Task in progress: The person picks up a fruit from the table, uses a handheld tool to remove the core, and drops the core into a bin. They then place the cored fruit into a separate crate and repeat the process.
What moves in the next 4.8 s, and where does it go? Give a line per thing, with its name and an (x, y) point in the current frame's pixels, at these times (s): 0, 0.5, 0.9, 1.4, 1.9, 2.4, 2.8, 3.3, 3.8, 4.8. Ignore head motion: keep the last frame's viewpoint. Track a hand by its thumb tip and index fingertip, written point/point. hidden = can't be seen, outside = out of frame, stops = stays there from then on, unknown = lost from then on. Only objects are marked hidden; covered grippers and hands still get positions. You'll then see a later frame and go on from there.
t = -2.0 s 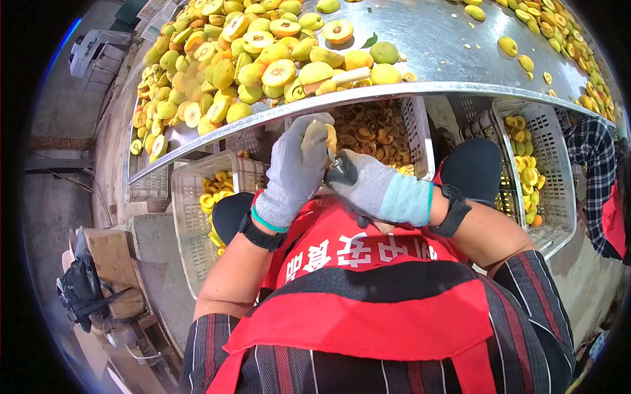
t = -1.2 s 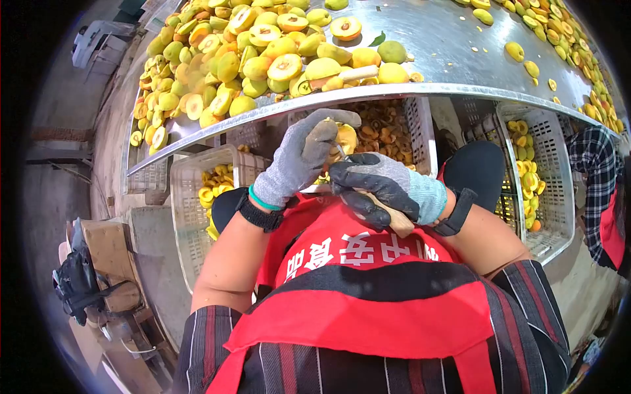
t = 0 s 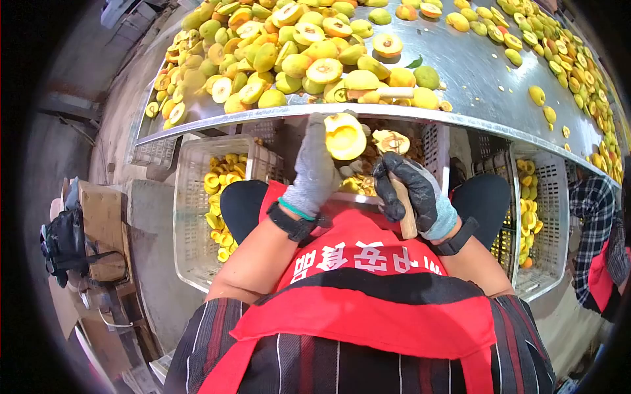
wooden-handled coring tool: (400, 194) (399, 173) (398, 174) (398, 176) (389, 173) (392, 202) (399, 220) (392, 210) (401, 172) (396, 180)
yellow peach half: (251, 92) (251, 92) (262, 77) (363, 152) (361, 150) (363, 163) (368, 163) (347, 139) (223, 169) hidden
yellow peach half: (324, 71) (324, 71) (324, 71) (324, 71) (324, 71) (324, 71) (324, 71) (324, 71) (324, 71) (363, 143)
peach core: (390, 142) (370, 146) hidden hidden hidden hidden hidden hidden hidden hidden
peach core: hidden hidden hidden (365, 152) (367, 151) (372, 160) (376, 169) (384, 157) hidden hidden
left hand: (322, 120)/(350, 119) (229, 96)/(221, 90) (263, 90)/(263, 70) (347, 137)/(376, 131) (371, 167)/(356, 116) (368, 177)/(374, 140) (373, 171)/(379, 134) (318, 125)/(345, 112) (224, 115)/(217, 100) (375, 153)/(356, 103)
right hand: (393, 158)/(378, 174) (407, 133)/(389, 170) (401, 136)/(374, 165) (377, 150)/(375, 157) (374, 180)/(378, 176) (374, 215)/(370, 210) (375, 183)/(365, 215) (384, 178)/(365, 198) (411, 131)/(382, 157) (395, 140)/(377, 147)

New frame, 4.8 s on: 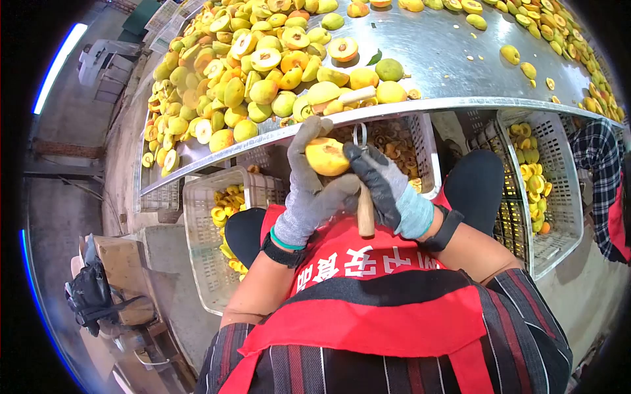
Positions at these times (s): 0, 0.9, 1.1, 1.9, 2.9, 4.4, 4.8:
wooden-handled coring tool: (364, 185) (339, 175) (335, 173) (351, 201) (388, 179) (334, 175) (328, 181)
yellow peach half: (326, 157) (311, 162) (312, 164) (321, 157) (274, 156) hidden hidden
yellow-green peach half: (246, 130) (246, 130) (246, 130) (246, 130) (246, 130) (298, 161) (304, 165)
left hand: (337, 164)/(309, 121) (288, 153)/(316, 130) (287, 161)/(311, 129) (300, 150)/(316, 130) (246, 155)/(266, 138) (269, 158)/(292, 129) (274, 165)/(293, 132)
right hand: (353, 147)/(340, 158) (330, 185)/(333, 169) (326, 193)/(328, 175) (321, 181)/(328, 201) (381, 140)/(366, 159) (319, 177)/(329, 189) (312, 185)/(324, 196)

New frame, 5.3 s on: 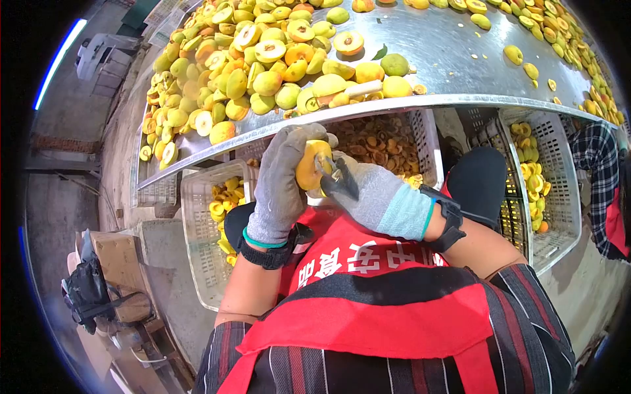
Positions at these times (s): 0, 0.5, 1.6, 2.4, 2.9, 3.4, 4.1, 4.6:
wooden-handled coring tool: (333, 173) (336, 177) (349, 189) (357, 172) (352, 160) (330, 163) (333, 162) (325, 184)
yellow-green peach half: (314, 164) (330, 158) (327, 161) (292, 144) (289, 145) (297, 151) (306, 156) (295, 167)
left hand: (295, 137)/(320, 132) (323, 134)/(332, 128) (318, 136)/(336, 136) (268, 131)/(289, 122) (255, 137)/(294, 123) (258, 140)/(296, 128) (268, 146)/(304, 125) (295, 182)/(290, 135)
right hand: (325, 184)/(329, 166) (337, 192)/(338, 186) (326, 181)/(331, 183) (336, 162)/(338, 169) (339, 165)/(345, 155) (324, 180)/(330, 164) (329, 180)/(344, 161) (316, 199)/(318, 192)

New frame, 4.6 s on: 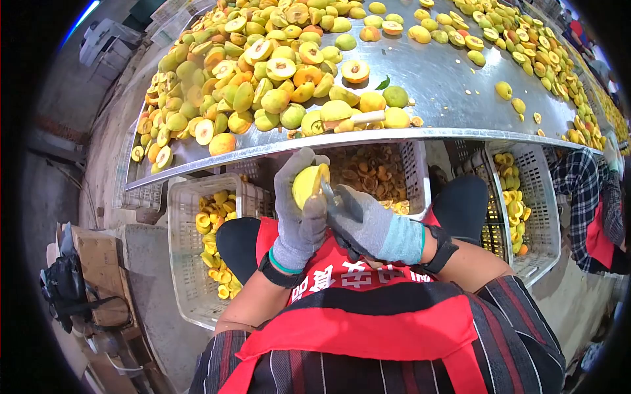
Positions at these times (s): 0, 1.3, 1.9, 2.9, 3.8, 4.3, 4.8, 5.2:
wooden-handled coring tool: (335, 204) (337, 208) (337, 203) (353, 230) (367, 218) (342, 238) (379, 206) (368, 208)
yellow-green peach half: (311, 185) (317, 191) (331, 183) (335, 177) (342, 176) (325, 170) (220, 201) hidden
yellow-orange peach half: (275, 100) (275, 100) (275, 100) (275, 100) (275, 100) (275, 100) (275, 100) (286, 116)
left hand: (316, 199)/(308, 155) (317, 201)/(317, 160) (320, 169)/(330, 160) (322, 159)/(337, 160) (330, 158)/(345, 156) (298, 152)/(323, 144) (209, 187)/(217, 179) (282, 109)/(263, 84)
right hand: (327, 217)/(327, 211) (334, 233)/(333, 213) (330, 224)/(328, 216) (320, 215)/(332, 230) (346, 188)/(347, 213) (319, 224)/(313, 231) (363, 185)/(358, 196) (354, 189)/(349, 202)

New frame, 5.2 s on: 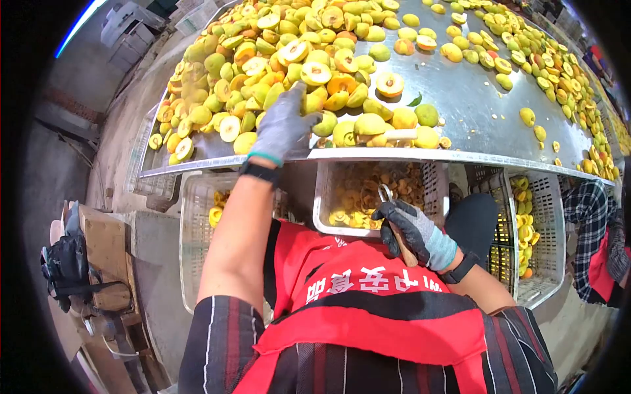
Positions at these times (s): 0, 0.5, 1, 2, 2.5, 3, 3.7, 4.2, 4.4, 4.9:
wooden-handled coring tool: (396, 227) (390, 185) (357, 191) (353, 220) (365, 228) (359, 215) (374, 240) (371, 250) (378, 252) (362, 254)
yellow-orange peach half: (325, 126) (356, 171) (331, 188) (337, 201) (345, 198) (345, 198) (349, 207) (346, 206) (341, 212) (335, 201)
left hand: (316, 116)/(299, 89) (363, 199)/(350, 132) (316, 176)/(341, 153) (350, 186)/(362, 184) (355, 185)/(365, 188) (352, 178)/(362, 177) (352, 181)/(366, 184) (345, 188)/(362, 189) (339, 190)/(362, 186) (317, 183)/(340, 168)
right hand: (385, 207)/(378, 219) (370, 164)/(366, 165) (347, 213)/(361, 194) (346, 236)/(350, 221) (349, 232)/(350, 242) (353, 227)/(360, 220) (347, 237)/(361, 247) (343, 246)/(346, 256) (348, 235)/(358, 250) (345, 229)/(341, 245)

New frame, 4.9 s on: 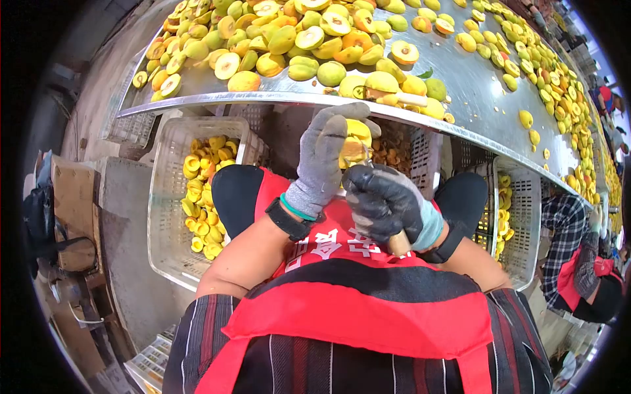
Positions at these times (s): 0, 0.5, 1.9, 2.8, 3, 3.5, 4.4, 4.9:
wooden-handled coring tool: (381, 204) (402, 182) (368, 163) (389, 139) (385, 138) (373, 150) (352, 158) (351, 178)
yellow-orange peach half: (353, 143) (304, 126) hidden hidden hidden hidden hidden hidden
orange peach half: (244, 83) (244, 83) (321, 129) (312, 135) (315, 136) (325, 139) (320, 143) (329, 149)
left hand: (339, 119)/(361, 111) (283, 109)/(308, 100) (303, 110)/(323, 86) (294, 114)/(316, 88) (300, 116)/(323, 90) (313, 124)/(332, 93) (320, 137)/(326, 98) (333, 129)/(355, 116)
right hand: (364, 173)/(358, 191) (411, 142)/(389, 178) (360, 139)/(351, 164) (375, 144)/(382, 133) (377, 159)/(383, 143) (362, 167)/(374, 145) (342, 176)/(351, 171) (337, 192)/(337, 186)

